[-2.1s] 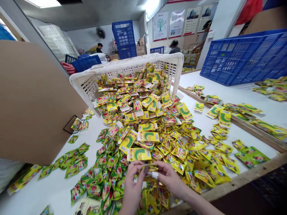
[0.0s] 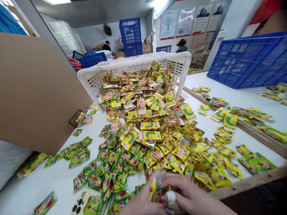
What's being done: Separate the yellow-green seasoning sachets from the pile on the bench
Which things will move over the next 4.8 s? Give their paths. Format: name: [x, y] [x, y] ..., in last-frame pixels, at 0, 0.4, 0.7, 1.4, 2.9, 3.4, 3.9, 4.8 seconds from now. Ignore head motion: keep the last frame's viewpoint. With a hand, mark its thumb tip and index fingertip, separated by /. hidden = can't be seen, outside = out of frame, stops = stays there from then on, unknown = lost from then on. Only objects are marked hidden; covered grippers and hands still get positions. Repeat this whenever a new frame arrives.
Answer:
yellow-green seasoning carton: [155, 189] [243, 130] stops
yellow-green seasoning carton: [150, 136] [150, 136] [150, 136] [146, 155] hidden hidden [148, 171] [231, 119]
left hand: outside/[166, 175] [141, 172]/[143, 156] [134, 165]/[139, 155] [142, 162]/[145, 160] unknown
right hand: [169, 196]/[159, 195] [206, 140]/[201, 130] [159, 159]/[152, 157] [150, 156]/[153, 161] unknown

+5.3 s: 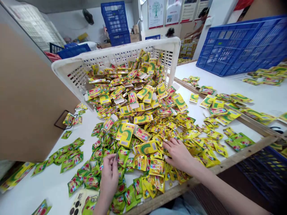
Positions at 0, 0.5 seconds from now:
left hand: [118, 159]/[118, 155] [134, 159]/[137, 153]
right hand: [166, 156]/[163, 144] [166, 147]/[161, 148]

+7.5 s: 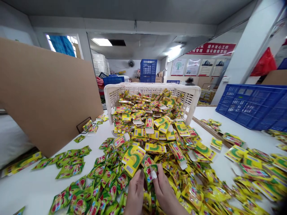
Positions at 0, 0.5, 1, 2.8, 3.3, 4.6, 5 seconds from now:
yellow-green seasoning carton: [134, 160] [134, 156] [137, 164] [253, 169] [252, 169] hidden hidden
yellow-green seasoning carton: [148, 162] [148, 162] [148, 162] [148, 162] [148, 162] outside outside
bunch of green and yellow sachets: [150, 173] [153, 169] [171, 160] hidden hidden hidden hidden
bunch of yellow and green sachets: hidden hidden hidden hidden outside [191, 209] outside
left hand: [144, 173]/[148, 176] [143, 167]/[140, 159] [135, 180]/[142, 172] outside/[132, 197] [128, 210]/[133, 203] outside outside
right hand: [152, 175]/[153, 163] [151, 172]/[152, 170] [167, 164]/[168, 162] [219, 201]/[214, 190] [151, 208]/[153, 213] [186, 200]/[187, 196] outside

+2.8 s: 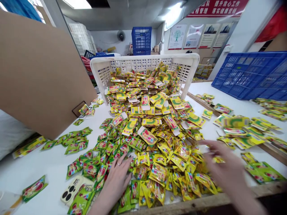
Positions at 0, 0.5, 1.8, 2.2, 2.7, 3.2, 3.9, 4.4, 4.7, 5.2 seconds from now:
yellow-green seasoning carton: [147, 136] [147, 136] [158, 186] [162, 192] [161, 196] [164, 199] outside [242, 126] stops
bunch of yellow and green sachets: hidden [140, 168] [179, 156] [165, 176] [168, 178] [166, 191] hidden hidden hidden hidden
left hand: [127, 171]/[133, 158] [130, 166]/[134, 162] [176, 189]/[172, 178] [175, 212]/[172, 186] [174, 213]/[173, 197] outside/[170, 180] outside/[172, 182] [133, 188]/[130, 185] [127, 171]/[124, 167] [152, 185]/[153, 176]
right hand: [203, 151]/[200, 144] [148, 162]/[150, 165] [176, 152]/[177, 149] [172, 177]/[167, 175] [176, 185]/[165, 178] [177, 198]/[169, 201] unknown

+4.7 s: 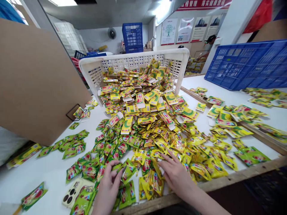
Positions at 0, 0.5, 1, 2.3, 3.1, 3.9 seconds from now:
yellow-green seasoning carton: [127, 125] [127, 125] [128, 125] hidden [171, 202] [231, 118]
bunch of yellow and green sachets: hidden [146, 173] [168, 161] [160, 153] hidden hidden
left hand: [124, 169]/[122, 165] [149, 180]/[150, 171] [123, 130]/[133, 122] unknown
right hand: [164, 170]/[155, 165] [157, 171]/[149, 161] [169, 166]/[165, 163] [170, 157]/[167, 153] unknown

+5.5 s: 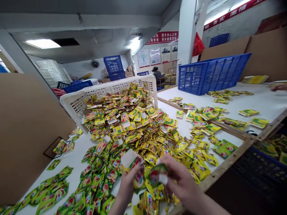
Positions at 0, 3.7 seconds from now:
left hand: [141, 163]/[141, 159] [142, 150]/[142, 142]
right hand: [156, 177]/[153, 173] [160, 154]/[157, 152]

